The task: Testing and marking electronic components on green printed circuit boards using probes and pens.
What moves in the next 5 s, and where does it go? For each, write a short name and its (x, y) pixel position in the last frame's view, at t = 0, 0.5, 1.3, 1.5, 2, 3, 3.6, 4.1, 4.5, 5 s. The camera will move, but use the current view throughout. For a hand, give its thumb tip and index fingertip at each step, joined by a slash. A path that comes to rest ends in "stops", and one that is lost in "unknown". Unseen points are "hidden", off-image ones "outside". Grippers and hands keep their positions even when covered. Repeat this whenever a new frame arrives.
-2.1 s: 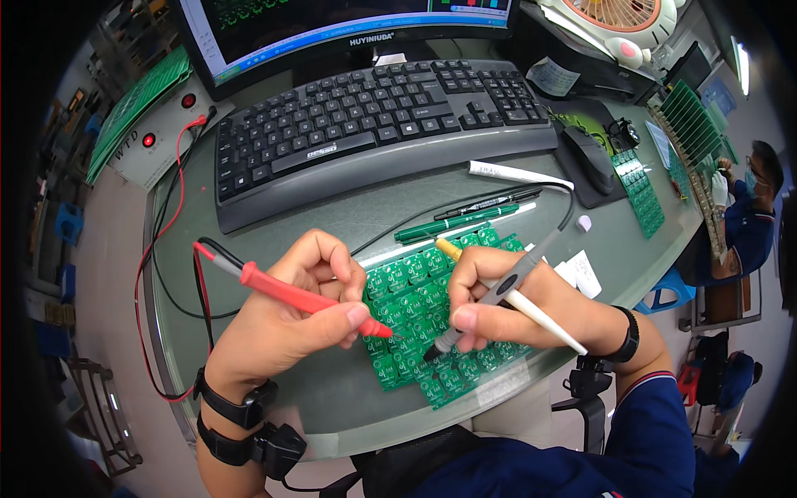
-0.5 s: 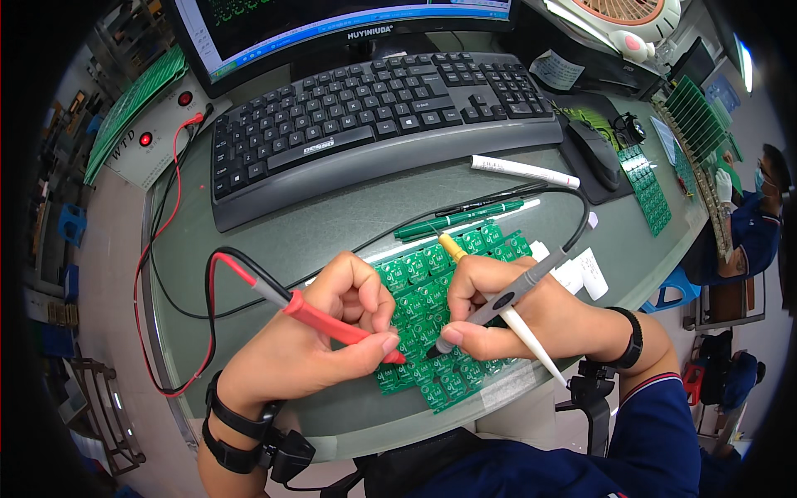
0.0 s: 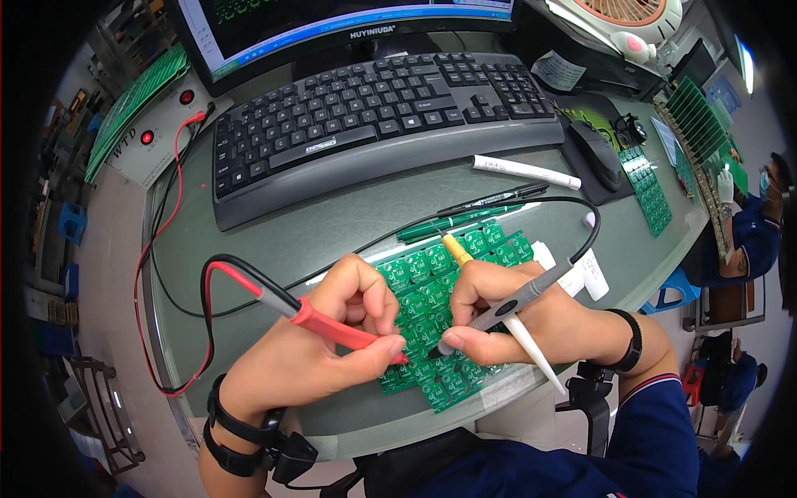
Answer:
red test probe: (341, 334) (339, 327) (336, 322) (338, 325) (344, 333) (332, 316) (272, 341) (323, 271) (318, 274) (304, 269)
grey test probe: (502, 310) (501, 309) (500, 307) (501, 308) (498, 308) (301, 264) (224, 283) (336, 208) (527, 222) (544, 236)
white craft knife with yellow tip: (504, 312) (504, 313) (505, 312) (505, 312) (503, 313) (502, 350) (626, 267) (547, 229) (568, 213) (564, 237)
green circuit board panel: (441, 306) (441, 306) (441, 306) (441, 306) (441, 306) (453, 303) (420, 238) (414, 316) stops
left hand: (402, 347)/(373, 311) (399, 346)/(370, 310) (400, 346)/(369, 307) (402, 347)/(374, 308) (403, 352)/(372, 314) (381, 316)/(374, 308) (267, 291)/(373, 258) (388, 254)/(407, 285) (379, 247)/(403, 301) (338, 226)/(380, 296)
right hand: (449, 347)/(468, 327) (451, 344)/(468, 324) (451, 342)/(469, 323) (453, 346)/(471, 327) (451, 344)/(469, 326) (471, 397)/(458, 344) (572, 230)/(531, 224) (489, 224)/(472, 231) (510, 220)/(516, 221) (523, 268)/(524, 267)

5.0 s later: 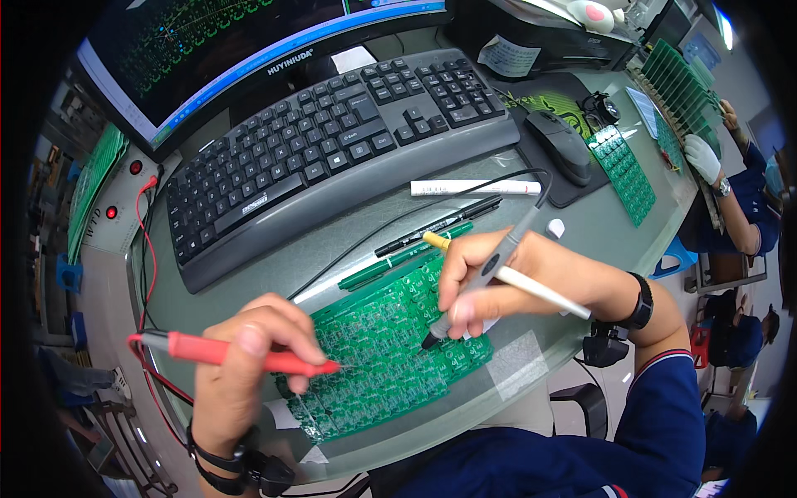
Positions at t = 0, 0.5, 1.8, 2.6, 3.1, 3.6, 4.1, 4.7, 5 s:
red test probe: (243, 356) (317, 347) (329, 350) (321, 351) (319, 356) (325, 358) stops
grey test probe: (483, 276) (496, 280) (499, 302) (499, 300) (501, 304) (505, 311) (502, 317) stops
white craft knife with yellow tip: (507, 275) (499, 289) (494, 301) (494, 301) (495, 303) (499, 311) stops
left hand: (256, 321)/(319, 359) (382, 342)/(352, 317) (397, 347)/(359, 319) (383, 349)/(352, 323) (381, 355)/(351, 327) (388, 358)/(356, 329) (384, 357)/(354, 327) (389, 357)/(357, 328) (391, 357)/(357, 330)
right hand: (456, 320)/(464, 310) (452, 327)/(466, 307) (449, 344)/(468, 318) (449, 338)/(469, 318) (451, 342)/(472, 319) (458, 354)/(473, 329) (457, 364)/(469, 334) (455, 364)/(472, 340) (457, 362)/(473, 341)

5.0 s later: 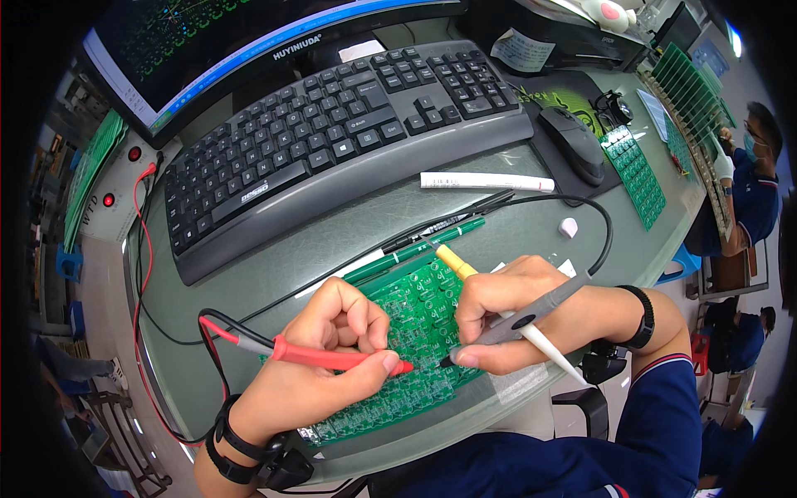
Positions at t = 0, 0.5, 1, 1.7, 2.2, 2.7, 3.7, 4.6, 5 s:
red test probe: (327, 359) (328, 360) (328, 361) (328, 362) (323, 348) (324, 338) (328, 350) stops
left hand: (395, 359)/(360, 329) (394, 362)/(360, 330) (394, 362)/(362, 332) (393, 362)/(361, 333) (391, 350)/(351, 322) (384, 342)/(343, 315) (392, 348)/(354, 327) (394, 356)/(357, 330) (397, 357)/(356, 331)

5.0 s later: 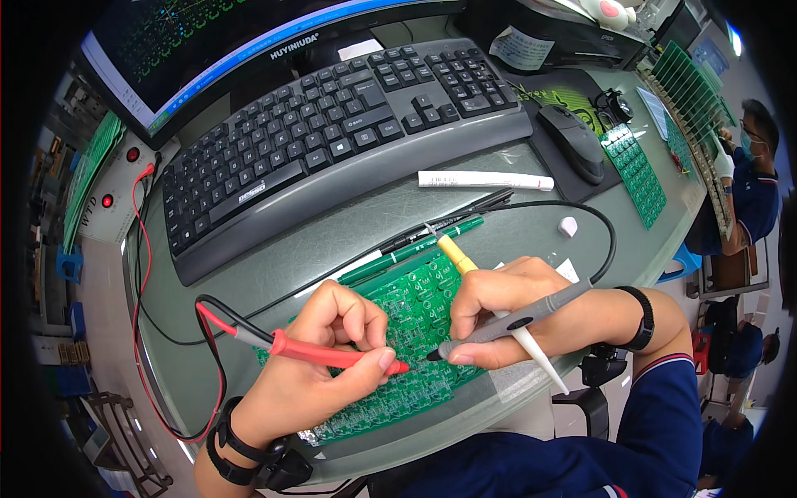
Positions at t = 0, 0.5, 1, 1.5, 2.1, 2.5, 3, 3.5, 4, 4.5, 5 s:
grey test probe: (512, 321) (511, 328) (511, 329) (511, 328) (509, 324) (509, 323) (514, 298) (514, 304) (514, 305) (511, 301) (510, 300)
white craft knife with yellow tip: (504, 314) (502, 319) (503, 320) (503, 319) (502, 317) (502, 316) (512, 300) (508, 302) stops
right hand: (460, 366)/(473, 339) (458, 368)/(472, 342) (459, 370)/(474, 340) (457, 370)/(472, 335) (457, 367)/(470, 335) (455, 368)/(469, 332) (458, 341)/(474, 314) (459, 340)/(477, 315) (460, 344)/(479, 319) (457, 343)/(477, 320) (455, 348)/(471, 321)

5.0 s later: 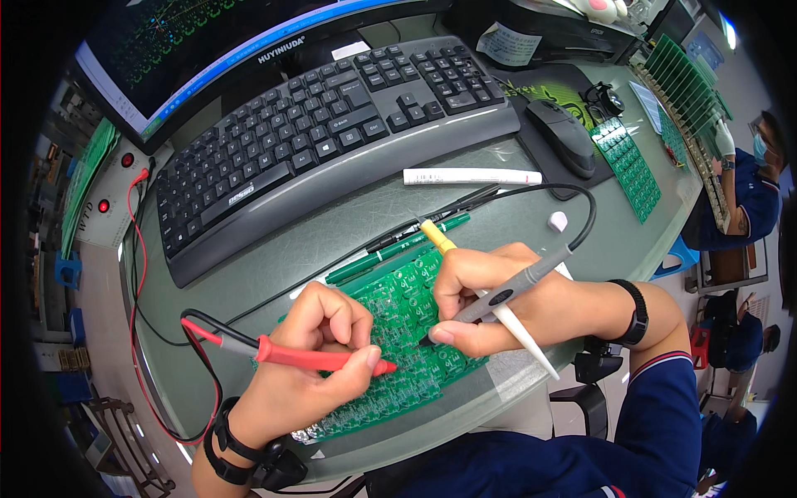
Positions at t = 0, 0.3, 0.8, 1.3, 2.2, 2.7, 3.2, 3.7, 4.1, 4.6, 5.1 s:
grey test probe: (497, 296) (496, 299) (498, 313) (499, 314) (500, 316) (502, 306) stops
white craft knife with yellow tip: (491, 299) (492, 300) (493, 315) stops
left hand: (375, 354)/(339, 334) (383, 358)/(340, 331) (379, 364)/(343, 335) (383, 363)/(346, 334) (384, 365)/(347, 337) stops
right hand: (441, 346)/(457, 318) (443, 341)/(461, 315) (452, 362)/(469, 334) (450, 361)/(465, 335) (451, 360)/(466, 335) (454, 350)/(468, 329) stops

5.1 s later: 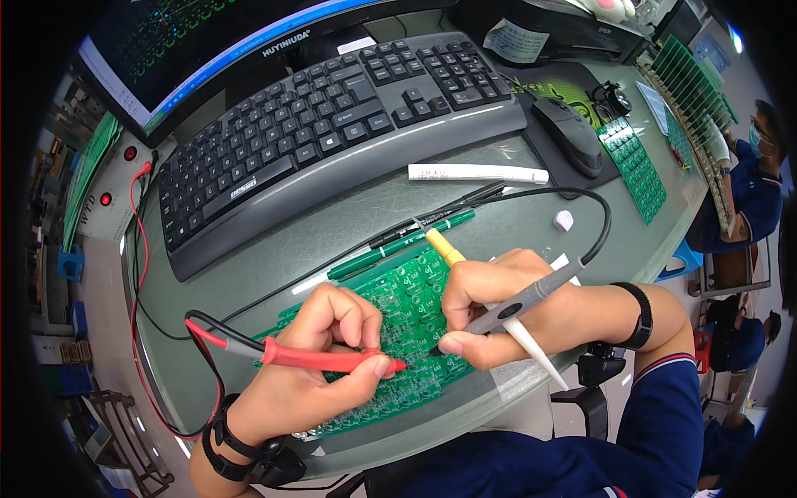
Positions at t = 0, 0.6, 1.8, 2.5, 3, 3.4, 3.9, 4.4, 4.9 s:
left hand: (389, 367)/(350, 337) (388, 368)/(348, 336) (386, 368)/(350, 337) (386, 365)/(355, 337) (387, 366)/(350, 339) (387, 366)/(350, 339) (388, 369)/(351, 338) (386, 369)/(353, 338) (374, 360)/(339, 327)

